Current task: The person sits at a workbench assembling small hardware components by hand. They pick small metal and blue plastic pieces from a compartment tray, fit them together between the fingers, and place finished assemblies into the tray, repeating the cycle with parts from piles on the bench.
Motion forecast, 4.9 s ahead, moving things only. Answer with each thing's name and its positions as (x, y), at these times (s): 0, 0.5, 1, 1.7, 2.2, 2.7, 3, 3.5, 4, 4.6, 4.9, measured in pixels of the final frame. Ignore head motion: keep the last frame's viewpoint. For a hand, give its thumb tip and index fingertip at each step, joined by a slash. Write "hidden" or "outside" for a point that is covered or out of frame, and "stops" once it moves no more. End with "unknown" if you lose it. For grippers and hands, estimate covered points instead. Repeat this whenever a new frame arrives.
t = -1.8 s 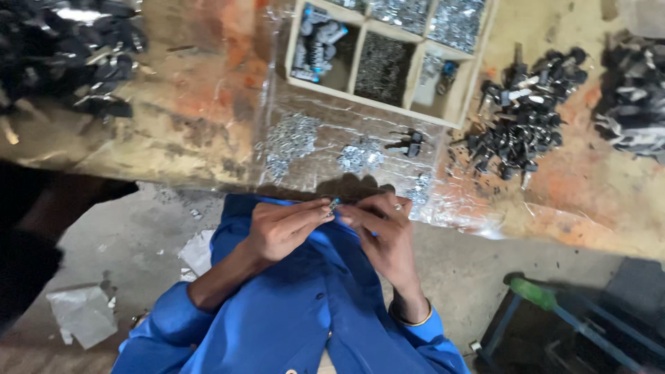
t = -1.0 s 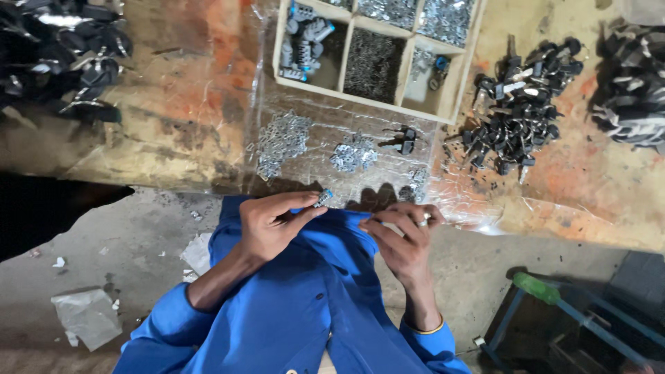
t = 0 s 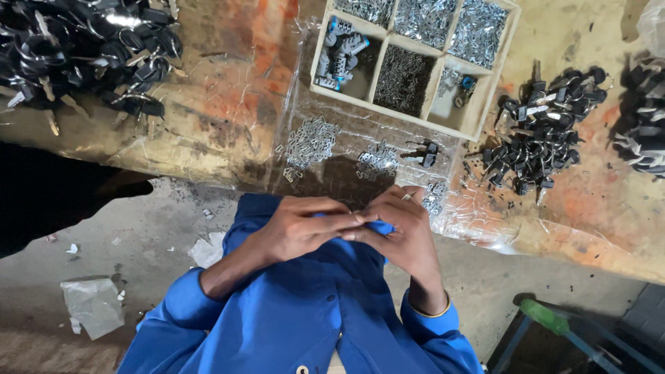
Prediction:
black-headed key set: (425, 154) (461, 214) (388, 218) hidden hidden hidden hidden hidden hidden hidden hidden
blue-capped lock cylinder: hidden hidden hidden hidden hidden (383, 52) (413, 55) (427, 8) (420, 10) (419, 17) (416, 20)
black-headed key set: hidden hidden hidden (512, 166) (491, 193) (459, 154) (455, 144) (450, 126) stops
left hand: (343, 229)/(352, 219) (350, 213)/(348, 200) (357, 222)/(352, 209) (355, 193)/(354, 184) (330, 73)/(334, 62) (387, 63)/(376, 49) (405, 65)/(418, 42) (417, 23)/outside (416, 20)/(416, 0) (413, 29)/(412, 14) (413, 32)/(409, 18)
right hand: (347, 236)/(362, 222) (476, 218)/(477, 205) (365, 219)/(368, 204) (512, 178)/(527, 161) (493, 194)/(493, 195) (443, 146)/(455, 127) (423, 80)/(433, 64) (444, 21)/(453, 6) (437, 14)/(431, 1) (434, 17)/(436, 3) (426, 25)/(423, 11)

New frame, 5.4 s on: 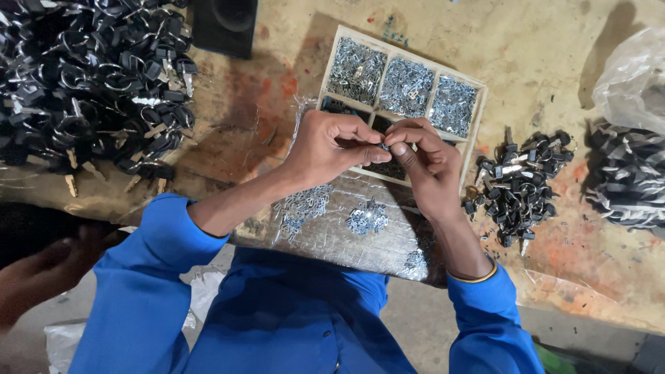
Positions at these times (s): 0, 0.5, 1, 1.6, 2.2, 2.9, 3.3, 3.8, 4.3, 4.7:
blue-capped lock cylinder: (383, 146) (385, 147) (387, 140) (390, 137) (384, 144) (387, 142) (390, 139) stops
left hand: (381, 155)/(378, 143) (383, 156)/(379, 142) (379, 151)/(380, 136) (382, 149)/(382, 130) (382, 154)/(382, 138) (382, 147)/(385, 133) stops
right hand: (392, 149)/(389, 142) (393, 148)/(389, 143) (393, 152)/(396, 136) (406, 140)/(409, 131) (392, 143)/(390, 136) (398, 139)/(395, 131) (403, 138)/(405, 126) (408, 131)/(414, 127) (411, 131)/(412, 126) (409, 137)/(409, 129)

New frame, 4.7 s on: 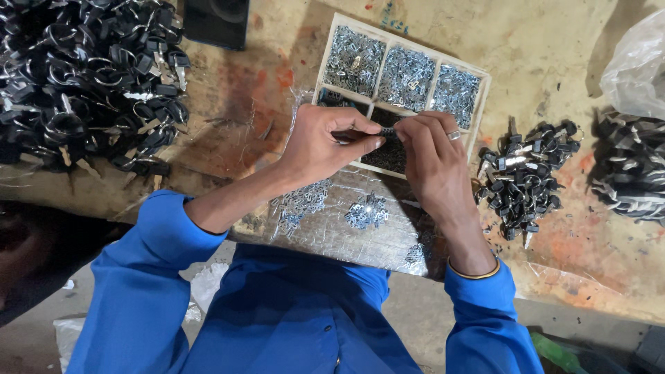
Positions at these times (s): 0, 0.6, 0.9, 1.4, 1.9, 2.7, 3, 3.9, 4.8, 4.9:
blue-capped lock cylinder: (387, 132) (385, 134) (381, 133) (382, 138) (385, 132) (384, 133) (383, 144) (326, 279) (319, 276) (320, 277)
black-headed key set: (425, 210) (425, 210) (425, 210) (425, 210) (425, 210) (425, 210) (426, 220) (412, 228) stops
left hand: (377, 142)/(378, 129) (377, 142)/(375, 131) (374, 143)/(373, 130) (375, 146)/(376, 134) (376, 142)/(377, 131) (373, 141)/(373, 129) (371, 152)/(368, 141) (319, 290)/(318, 271) (313, 291)/(313, 276) (312, 290)/(313, 276)
right hand: (403, 133)/(403, 125) (400, 136)/(402, 130) (391, 139)/(395, 132) (394, 140)/(395, 130) (398, 140)/(401, 132) (460, 158)/(460, 138) (424, 227)/(430, 213) (360, 295)/(364, 292) (333, 282)/(339, 269) (329, 282)/(338, 273)

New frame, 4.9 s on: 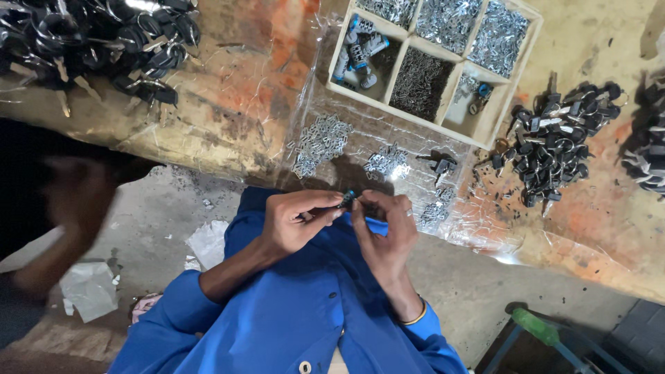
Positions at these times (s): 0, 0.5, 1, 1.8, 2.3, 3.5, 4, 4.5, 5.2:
blue-capped lock cylinder: (346, 199) (319, 191) (327, 192) (343, 202) (340, 199) (343, 203) (345, 204) (351, 207) (351, 210)
left hand: (336, 213)/(339, 198) (307, 204)/(308, 187) (317, 207)/(318, 189) (334, 214)/(335, 200) (330, 212)/(331, 198) (334, 217)/(334, 203) (335, 217)/(336, 204) (342, 219)/(342, 205) (342, 225)/(343, 209)
right hand: (356, 204)/(368, 192) (342, 192)/(343, 166) (353, 225)/(347, 210) (352, 211)/(357, 199) (360, 221)/(369, 206) (362, 217)/(379, 195) (356, 226)/(381, 195) (379, 219)/(385, 216) (356, 220)/(377, 210)

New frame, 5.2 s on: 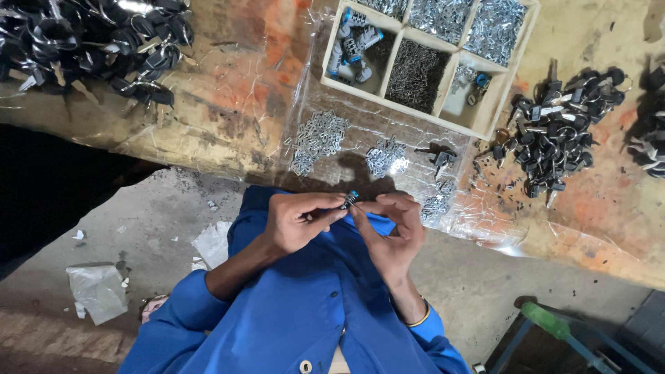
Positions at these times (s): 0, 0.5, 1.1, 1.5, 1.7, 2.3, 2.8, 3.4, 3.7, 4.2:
blue-capped lock cylinder: (349, 201) (363, 216) (351, 201) (350, 204) (344, 204) (313, 193) (346, 199) (354, 219) (358, 229) (365, 215)
black-headed key set: (441, 158) (441, 158) (441, 158) (441, 158) (441, 158) (441, 158) (441, 158) (441, 158) (451, 168) (416, 209)
left hand: (340, 216)/(341, 199) (352, 228)/(354, 214) (341, 216)/(341, 202) (339, 218)/(341, 202) (334, 214)/(334, 202) (303, 208)/(301, 194) (339, 212)/(337, 197) (347, 239)/(358, 227) (356, 233)/(360, 220) (364, 220)/(368, 203)
right hand: (355, 210)/(375, 200) (419, 210)/(432, 193) (382, 223)/(383, 218) (355, 215)/(365, 208) (349, 218)/(350, 211) (339, 202)/(339, 197) (354, 211)/(373, 196) (354, 240)/(367, 224) (429, 177)/(446, 165) (409, 219)/(417, 204)

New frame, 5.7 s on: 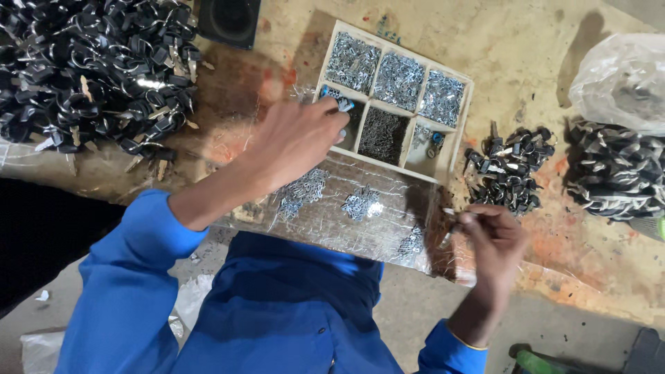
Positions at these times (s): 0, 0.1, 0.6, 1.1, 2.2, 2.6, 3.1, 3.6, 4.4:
blue-capped lock cylinder: (344, 105) (346, 106) (365, 119) (380, 97) (380, 98) (379, 99) (378, 104) (383, 98) (378, 100)
black-headed key set: (457, 221) (444, 203) (413, 182) (412, 169) stops
left hand: (332, 135)/(330, 125) (329, 134)/(328, 130) (364, 126)/(367, 117) (374, 106)/(382, 89) (377, 106)/(379, 91) (376, 107)/(378, 92) stops
right hand: (466, 214)/(474, 206) (449, 206)/(457, 199) (409, 172)/(414, 161) (393, 112)/(397, 103) (390, 99)/(392, 89) (389, 104)/(392, 90) (386, 106)/(387, 93) stops

